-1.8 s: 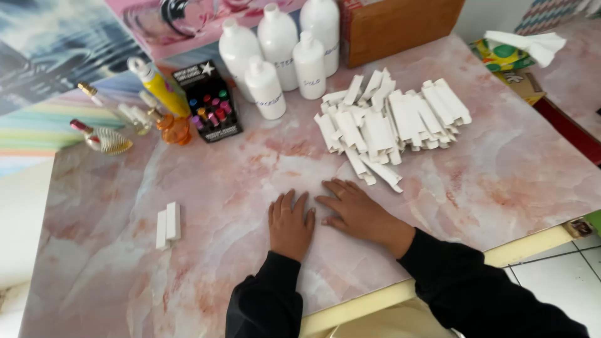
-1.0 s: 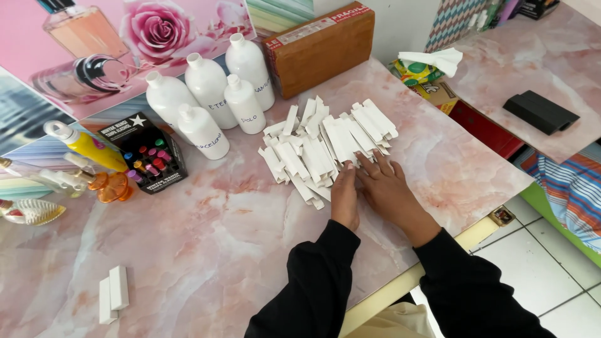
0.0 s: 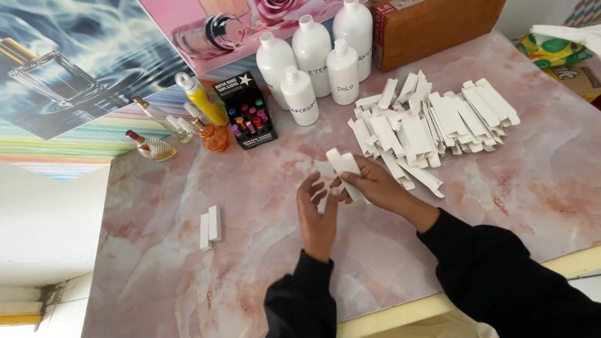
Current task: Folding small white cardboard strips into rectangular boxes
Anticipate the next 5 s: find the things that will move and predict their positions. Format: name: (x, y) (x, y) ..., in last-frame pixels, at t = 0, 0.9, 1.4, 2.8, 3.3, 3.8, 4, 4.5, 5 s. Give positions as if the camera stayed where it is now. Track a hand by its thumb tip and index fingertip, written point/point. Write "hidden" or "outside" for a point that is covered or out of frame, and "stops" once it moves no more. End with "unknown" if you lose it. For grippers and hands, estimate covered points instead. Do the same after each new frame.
white cardboard box blank: (346, 174) (337, 190) (335, 191) (334, 185) (334, 190) (334, 192) (332, 188) (339, 180) (341, 172)
left hand: (336, 191)/(314, 174) (335, 191)/(330, 187) (340, 192)/(328, 179) (336, 190)/(332, 190) (323, 190)/(320, 185) (329, 189)/(323, 178) (328, 188)/(316, 172) (329, 190)/(319, 184) (321, 186)/(309, 178)
right hand: (342, 174)/(338, 171) (343, 193)/(341, 187) (343, 197)/(342, 189) (343, 196)/(337, 176) (346, 197)/(345, 197) (342, 194)/(343, 185) (347, 190)/(349, 185) (350, 181)/(353, 169) (362, 167)/(366, 162)

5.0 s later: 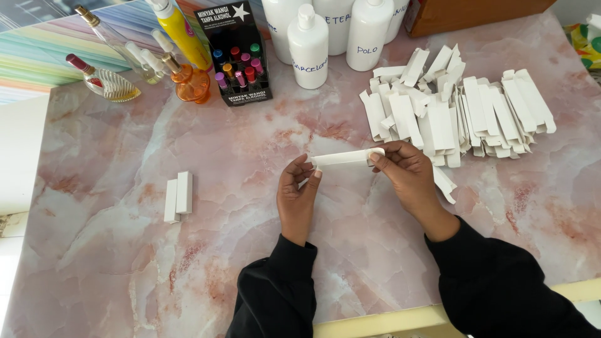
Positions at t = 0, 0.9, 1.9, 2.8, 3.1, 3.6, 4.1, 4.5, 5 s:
white cardboard box blank: (345, 158) (339, 177) (339, 159) (347, 170) (349, 170) (345, 171) (345, 173) (340, 167) (345, 159)
left hand: (317, 171)/(304, 158) (313, 173)/(309, 168) (320, 174)/(313, 174) (322, 177)/(317, 171) (336, 181)/(326, 166) (330, 177)/(319, 163) (328, 178)/(320, 164) (319, 172)/(311, 168) (328, 179)/(317, 159)
right hand: (371, 156)/(375, 150) (351, 189)/(350, 172) (378, 154)/(380, 151) (363, 163)/(368, 166) (362, 163)/(368, 165) (367, 164)/(356, 158) (369, 173)/(370, 166) (369, 162)/(364, 151) (369, 158)/(376, 133)

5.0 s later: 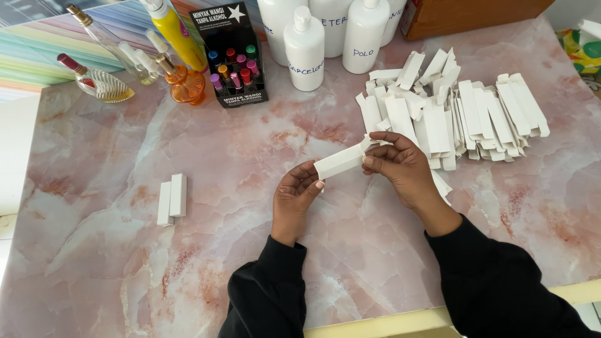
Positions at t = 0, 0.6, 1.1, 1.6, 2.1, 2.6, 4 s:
white cardboard box blank: (341, 161) (336, 159) (339, 160) (336, 158) (330, 164) (335, 169) (328, 185)
left hand: (324, 181)/(313, 161) (308, 173)/(305, 161) (319, 179)/(312, 164) (308, 170)/(302, 162) (297, 167)/(299, 154) (315, 173)/(301, 154) (329, 181)/(302, 150)
right hand: (366, 161)/(372, 135) (364, 154)/(363, 148) (360, 160)/(363, 155) (362, 160)/(365, 153) (347, 184)/(348, 155) (349, 184)/(343, 157) (340, 193)/(340, 185)

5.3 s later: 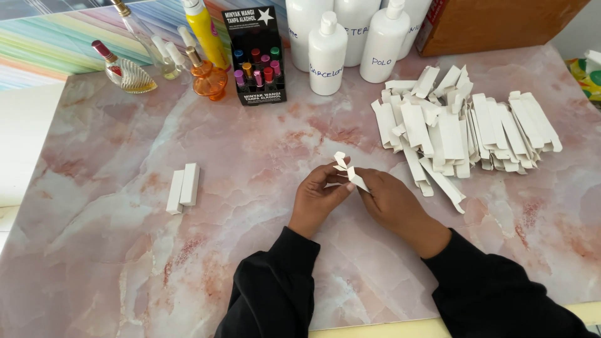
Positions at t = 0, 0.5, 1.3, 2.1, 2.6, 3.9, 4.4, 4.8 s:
white cardboard box blank: (352, 175) (343, 173) (335, 170) (340, 173) (341, 178) (336, 170) (329, 148) (346, 158)
left hand: (355, 186)/(346, 166) (335, 173)/(331, 164) (327, 166)/(318, 170) (337, 177)/(332, 175) (337, 175)/(315, 150) (335, 174)/(330, 166) (328, 148)/(325, 154) (339, 166)/(330, 149)
right hand: (362, 187)/(353, 171) (349, 185)/(344, 178) (347, 193)/(355, 160) (348, 194)/(354, 168) (347, 191)/(347, 190) (361, 168)/(355, 168) (332, 166)/(341, 138) (346, 175)/(347, 160)

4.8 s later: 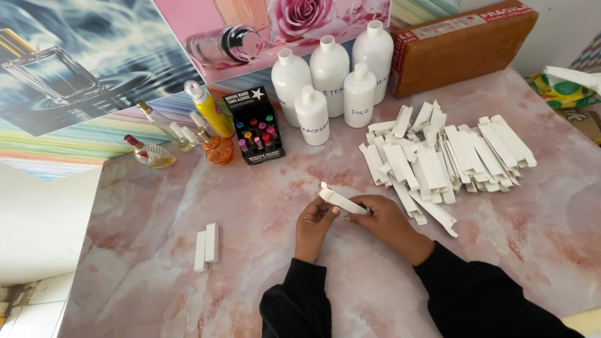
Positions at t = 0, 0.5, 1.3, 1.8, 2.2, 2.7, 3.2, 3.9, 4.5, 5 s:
white cardboard box blank: (343, 201) (334, 202) (344, 202) (357, 193) (357, 190) (346, 210) (348, 200) (346, 191) (343, 196) (343, 199)
left hand: (338, 209)/(329, 194) (330, 201)/(330, 197) (335, 207)/(330, 208) (349, 209)/(345, 206) (346, 214)/(349, 204) (338, 209)/(329, 195) (330, 207)/(329, 202) (318, 199)/(316, 187) (330, 207)/(316, 189) (328, 202)/(328, 197)
right hand: (344, 217)/(343, 203) (343, 210)/(342, 203) (360, 196)/(364, 177) (362, 187)/(366, 181) (370, 179)/(354, 180) (350, 214)/(348, 207) (365, 188)/(364, 186) (366, 186)/(364, 180) (359, 198)/(361, 174) (360, 191)/(360, 181)

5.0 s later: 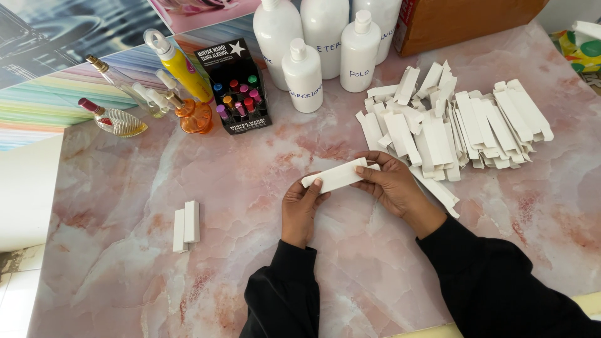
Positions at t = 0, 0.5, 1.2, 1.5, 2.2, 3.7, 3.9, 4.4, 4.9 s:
white cardboard box blank: (337, 176) (338, 174) (343, 170) (342, 172) (345, 170) (335, 174) (341, 174) (349, 169) (348, 166)
left hand: (319, 180)/(320, 173) (320, 178)/(321, 175) (319, 189)/(302, 161) (319, 192)/(315, 165) (317, 179)/(318, 171) (317, 179)/(311, 168) (320, 180)/(315, 169) stops
right hand: (356, 168)/(356, 155) (362, 163)/(362, 157) (363, 163)/(367, 143) (362, 163)/(364, 148) (364, 157)/(367, 152) (354, 167)/(355, 156) (368, 160)/(364, 155) (376, 152)/(373, 147) (377, 150)/(373, 147)

